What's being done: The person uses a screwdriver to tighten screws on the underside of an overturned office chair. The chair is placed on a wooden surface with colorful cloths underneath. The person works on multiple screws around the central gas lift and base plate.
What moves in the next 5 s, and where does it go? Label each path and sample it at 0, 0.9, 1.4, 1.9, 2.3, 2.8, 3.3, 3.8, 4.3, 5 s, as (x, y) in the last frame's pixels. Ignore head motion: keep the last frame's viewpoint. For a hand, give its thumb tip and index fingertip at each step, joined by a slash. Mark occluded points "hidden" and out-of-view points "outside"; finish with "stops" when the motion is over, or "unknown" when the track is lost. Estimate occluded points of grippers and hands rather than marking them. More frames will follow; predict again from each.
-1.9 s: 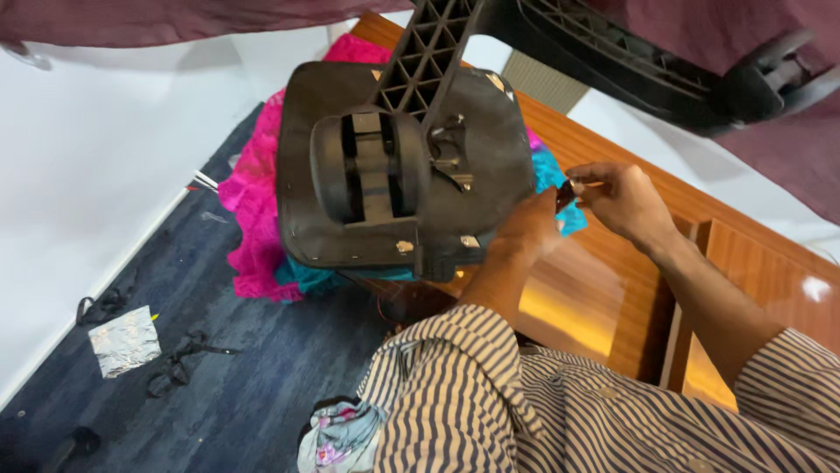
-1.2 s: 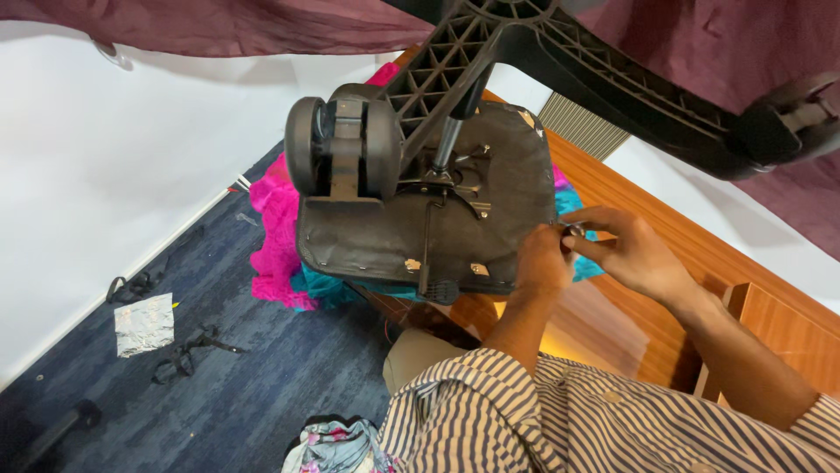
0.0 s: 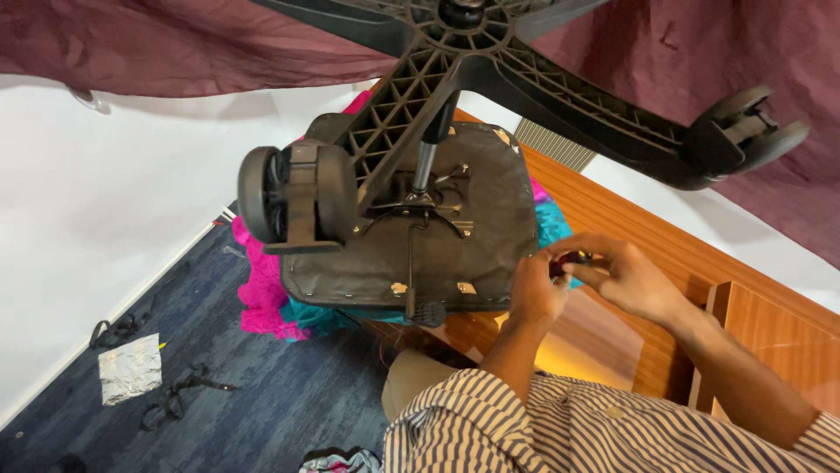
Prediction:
left hand: (570, 265)/(568, 248) (559, 270)/(557, 254) (561, 273)/(552, 262) (556, 276)/(545, 259) (553, 272)/(548, 253) (560, 268)/(557, 250) (562, 273)/(559, 260) (564, 270)/(562, 258) (561, 262)/(560, 247) (561, 261)/(553, 247)
right hand: (561, 264)/(547, 247) (549, 273)/(540, 252) (549, 263)/(548, 247) (551, 264)/(554, 242) (552, 267)/(551, 240) (561, 266)/(544, 245) (559, 254)/(562, 239) (557, 256)/(562, 240) (567, 262)/(551, 239) (565, 258)/(550, 234)

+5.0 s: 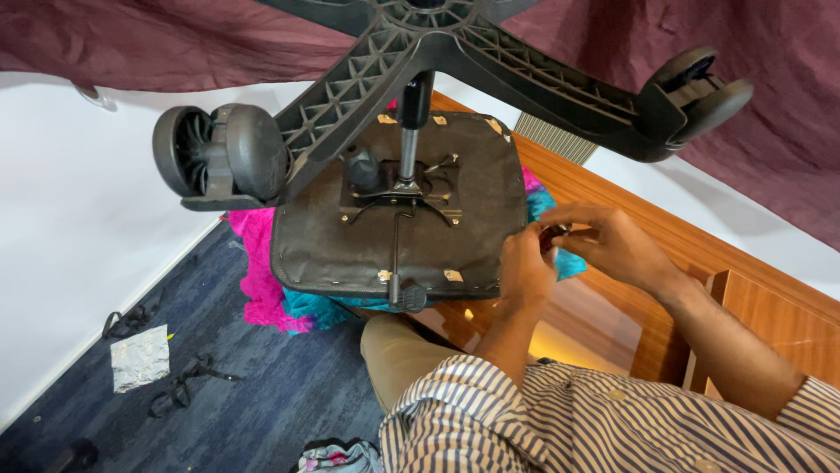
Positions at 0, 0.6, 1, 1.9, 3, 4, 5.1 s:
right hand: (551, 239)/(537, 217) (549, 237)/(565, 227) (561, 234)/(555, 214) (548, 233)/(550, 221) (557, 247)/(530, 229) (549, 232)/(567, 225) (551, 236)/(553, 226)

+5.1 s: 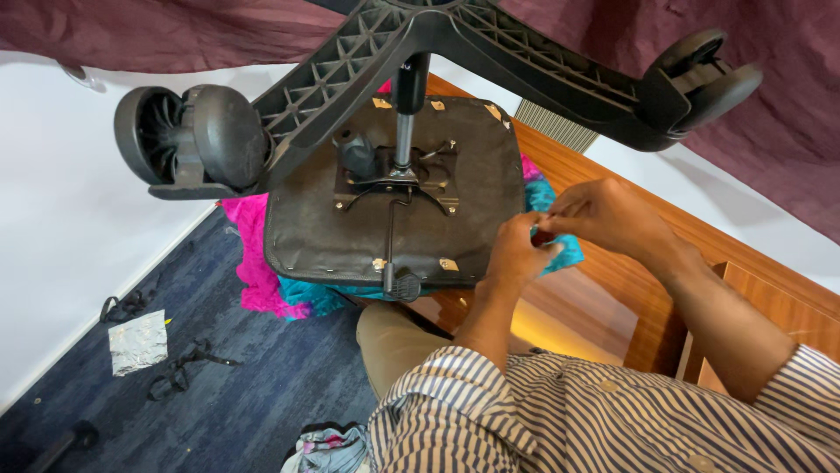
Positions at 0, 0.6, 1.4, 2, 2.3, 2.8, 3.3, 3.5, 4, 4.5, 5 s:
dark red-handled screwdriver: (542, 234) (543, 232) (483, 234) (475, 239) (474, 239) (482, 234) (477, 237) (484, 239) (492, 231) (476, 224) (472, 217)
left hand: (559, 244)/(546, 216) (472, 260)/(462, 234) (475, 282)/(454, 250) (476, 278)/(452, 247) (480, 266)/(459, 229) (493, 249)/(475, 235) (497, 251)/(480, 235) (502, 260)/(492, 242) (512, 250)/(491, 226) (501, 239)/(481, 220) (492, 232)/(469, 211)
right hand: (550, 226)/(553, 216) (541, 238)/(538, 218) (487, 239)/(483, 224) (473, 234)/(488, 232) (478, 250)/(469, 238) (479, 216)/(488, 218) (472, 229)/(493, 228) (476, 232)/(473, 222) (475, 230)/(470, 209) (478, 223)/(482, 210) (472, 219)/(464, 209)

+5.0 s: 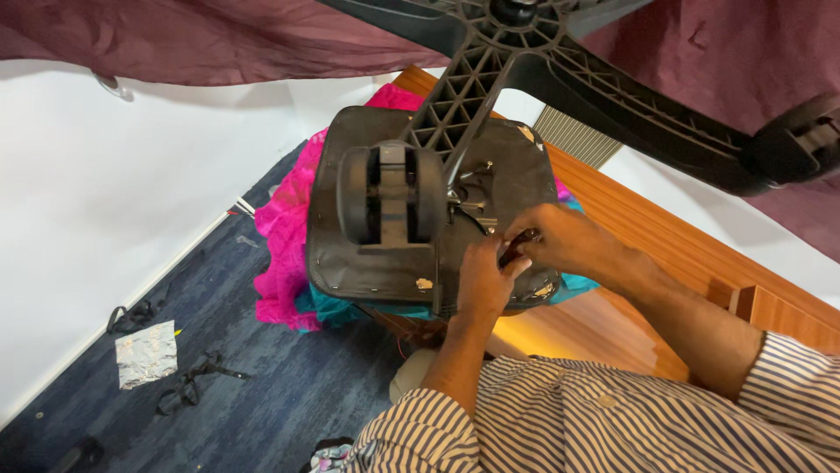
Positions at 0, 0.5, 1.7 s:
right hand: (518, 251)/(506, 239) (511, 254)/(503, 239) (538, 245)/(504, 241)

